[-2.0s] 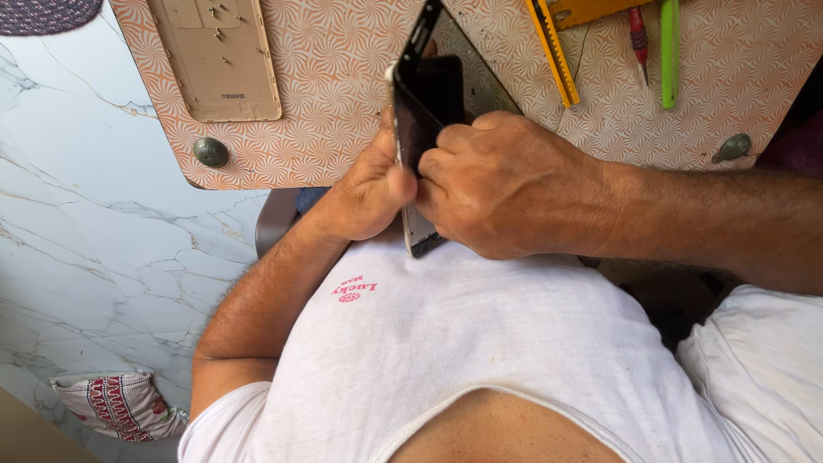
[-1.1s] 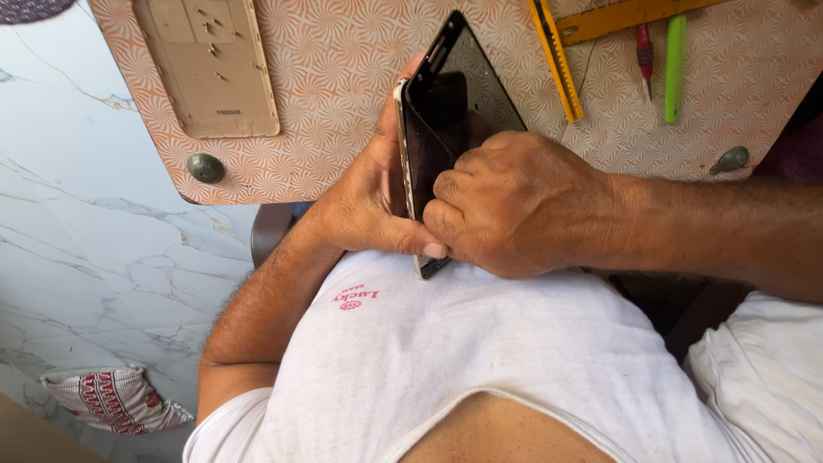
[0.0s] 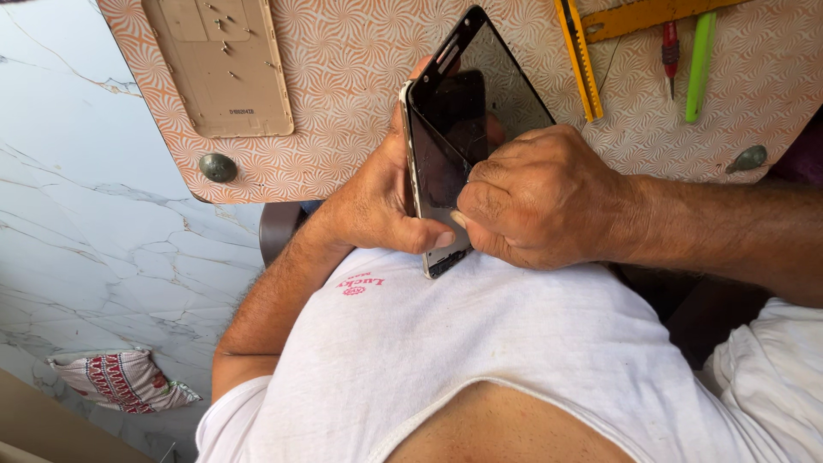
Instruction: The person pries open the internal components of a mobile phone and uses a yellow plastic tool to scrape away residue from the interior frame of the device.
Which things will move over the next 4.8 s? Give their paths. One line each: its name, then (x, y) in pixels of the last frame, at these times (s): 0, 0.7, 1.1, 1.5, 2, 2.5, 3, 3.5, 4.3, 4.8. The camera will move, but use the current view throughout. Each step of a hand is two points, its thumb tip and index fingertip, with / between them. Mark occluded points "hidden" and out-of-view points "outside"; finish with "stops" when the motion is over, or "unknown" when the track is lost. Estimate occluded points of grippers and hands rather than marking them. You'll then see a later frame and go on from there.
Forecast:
gold phone body frame: (445, 172) (448, 172) (449, 174) (429, 189) (429, 176) (426, 178) (415, 157) (413, 135) (430, 133) (420, 122)
black phone screen panel: (484, 95) (484, 95) (484, 95) (484, 95) (484, 95) (498, 83) (470, 84) (475, 96) (435, 98) (427, 96)
torn dark film piece: hidden (457, 193) (462, 196) (530, 223) (607, 63) outside stops
left hand: (440, 239)/(461, 98) (444, 233)/(421, 70) (441, 240)/(419, 87) (426, 246)/(432, 121) (432, 227)/(457, 106) (416, 231)/(469, 120) (429, 179)/(448, 62) (380, 105)/(442, 35) (407, 171)/outside (322, 129)/outside
right hand: (466, 218)/(488, 210) (468, 209)/(490, 206) (472, 211)/(497, 213) (553, 224)/(566, 228) (621, 70)/(625, 55) (491, 219)/(564, 6) (473, 204)/(530, 45) (500, 201)/(513, 53) (429, 220)/(492, 87) (433, 205)/(512, 91)

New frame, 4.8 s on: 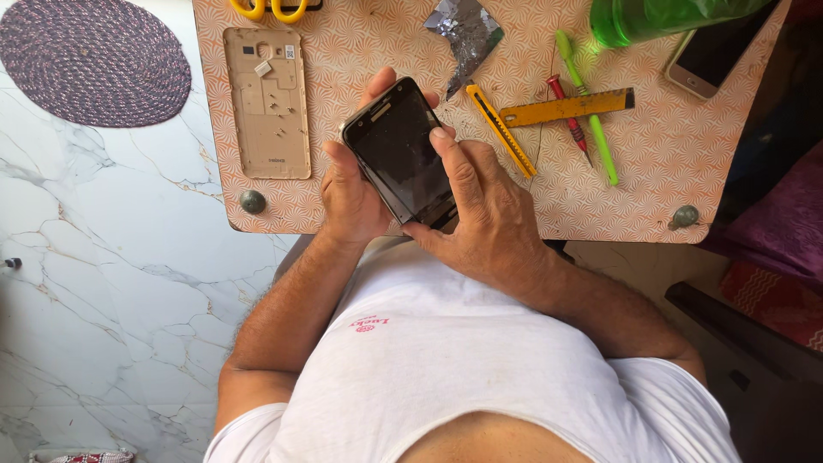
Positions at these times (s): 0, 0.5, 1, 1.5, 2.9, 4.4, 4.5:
gold phone body frame: (391, 159) (401, 166) (393, 135) (379, 168) (394, 181) stops
black phone screen panel: (401, 154) (430, 145) (446, 164) (442, 144) hidden (441, 56) (441, 56)
left hand: (326, 150)/(387, 78) (369, 144)/(397, 75) (435, 168)/(376, 93) (381, 146)/(389, 104) (370, 122)/(432, 130) (369, 125)/(415, 138) (368, 124)/(415, 139)
right hand: (408, 231)/(438, 129) (441, 210)/(464, 115) (473, 214)/(449, 123) (472, 213)/(473, 123) unknown

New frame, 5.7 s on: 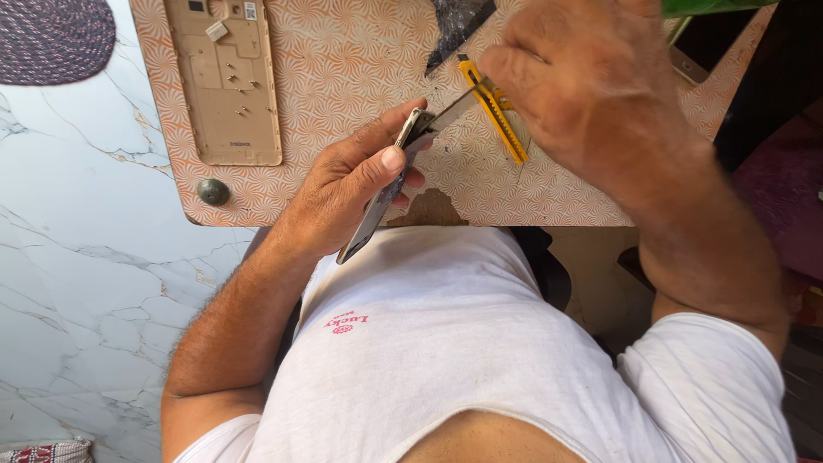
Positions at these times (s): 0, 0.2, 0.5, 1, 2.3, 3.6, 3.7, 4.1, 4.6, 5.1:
gold phone body frame: (383, 190) (385, 183) (393, 166) (404, 177) (448, 170) (454, 191) (450, 194) (451, 187) (448, 207) (453, 216)
black phone screen panel: (458, 103) (468, 114) (447, 126) (434, 175) (449, 197) (465, 229) (459, 234) (481, 200) (463, 226) (486, 238)
left hand: (396, 155)/(415, 108) (394, 153)/(407, 97) (384, 141)/(404, 85) (396, 158)/(428, 95) (428, 202)/(456, 130) (443, 261)/(469, 141) (440, 261)/(469, 142) (432, 265)/(463, 136) (429, 272)/(464, 148) (424, 283)/(473, 155)
right hand: (507, 81)/(497, 71) (524, 107)/(529, 104) (468, 203)/(472, 161) (449, 152)/(451, 93) (460, 192)/(471, 183) (473, 201)/(481, 214) (471, 206)/(477, 215) (457, 229)/(476, 199) (522, 220)/(504, 198) (504, 194)/(495, 180)

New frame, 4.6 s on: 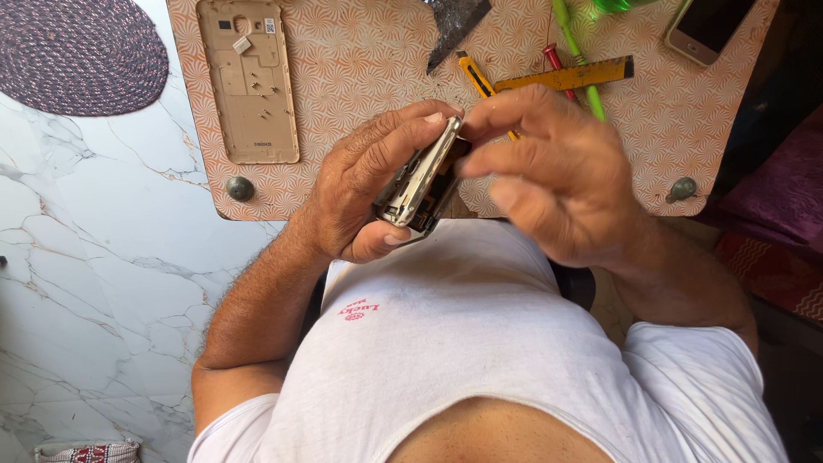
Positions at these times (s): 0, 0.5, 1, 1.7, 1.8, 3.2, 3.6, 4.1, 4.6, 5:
gold phone body frame: (419, 175) (425, 184) (430, 184) (432, 174) (426, 178) (410, 166) (420, 182) (402, 202) (404, 171) (425, 160)
black phone screen panel: (441, 199) (464, 211) (450, 220) (415, 241) (418, 247) (413, 183) (421, 245) (411, 283) (425, 229) (428, 230)
left hand: (402, 236)/(433, 121) (398, 246)/(443, 128) (397, 236)/(443, 134) (407, 181)/(460, 130) (405, 175)/(468, 135) (374, 64)/(456, 111) (404, 165)/(476, 134) (369, 148)/(475, 152) (390, 130)/(472, 121) (399, 183)/(465, 125)
right hand: (493, 189)/(474, 167) (480, 168)/(470, 155) (474, 196)/(458, 183) (466, 203)/(455, 180) (461, 212)/(452, 186) (452, 124)/(446, 118) (454, 208)/(455, 175) (464, 239)/(448, 225) (452, 218)/(448, 178) (458, 188)/(443, 188)

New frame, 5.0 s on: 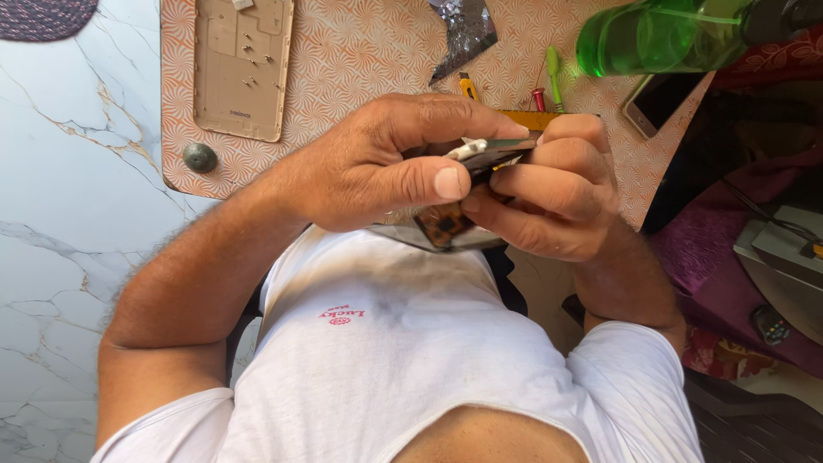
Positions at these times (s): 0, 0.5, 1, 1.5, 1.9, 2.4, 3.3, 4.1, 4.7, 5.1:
gold phone body frame: (469, 167) (467, 171) (444, 171) (419, 137) (397, 108) (396, 118) (404, 106) (368, 91) (374, 86) (380, 84)
black phone screen panel: (437, 237) (460, 233) (451, 229) (442, 181) (440, 124) (479, 129) (481, 118) (489, 26) outside outside
left hand: (454, 185)/(502, 142) (460, 214)/(503, 136) (431, 179)/(486, 131) (408, 78)/(459, 92) (365, 30)/(413, 34) (387, 35)/(420, 44) (407, 82)/(405, 34) (311, 12)/(391, 3) (318, 27)/(401, 19) (331, 57)/(396, 24)
right hand: (471, 200)/(466, 197) (478, 189)/(485, 181) (483, 195)/(490, 184) (499, 118)/(518, 82) (403, 200)/(475, 69) (480, 125)/(458, 57) (474, 104)/(442, 80) outside (399, 128)/(429, 58) (393, 129)/(420, 66)

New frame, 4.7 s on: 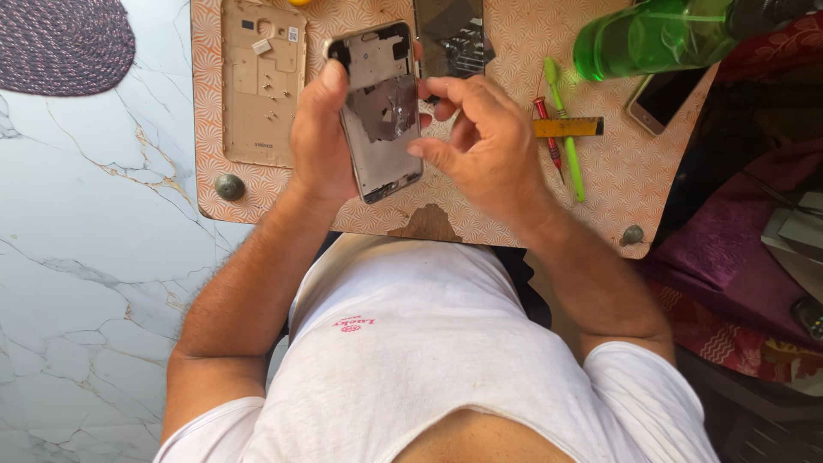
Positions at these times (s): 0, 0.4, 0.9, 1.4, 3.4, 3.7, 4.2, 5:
gold phone body frame: (378, 112) (383, 109) (386, 117) (400, 131) (333, 107) (369, 123) (390, 125) (403, 137)
flat yellow ruler-like scraper: (556, 127) (556, 127) (556, 127) (556, 127) (556, 127) (531, 132) (541, 125) (459, 157)
left hand: (324, 66)/(399, 50) (337, 91)/(395, 54) (315, 63)/(401, 53) (349, 73)/(420, 69) (235, 67)/(315, 60) (304, 80)/(376, 83) (330, 81)/(405, 81) (347, 81)/(419, 84)
right hand: (404, 148)/(427, 82) (400, 148)/(420, 90) (429, 150)/(436, 122) (380, 135)/(396, 93) unknown

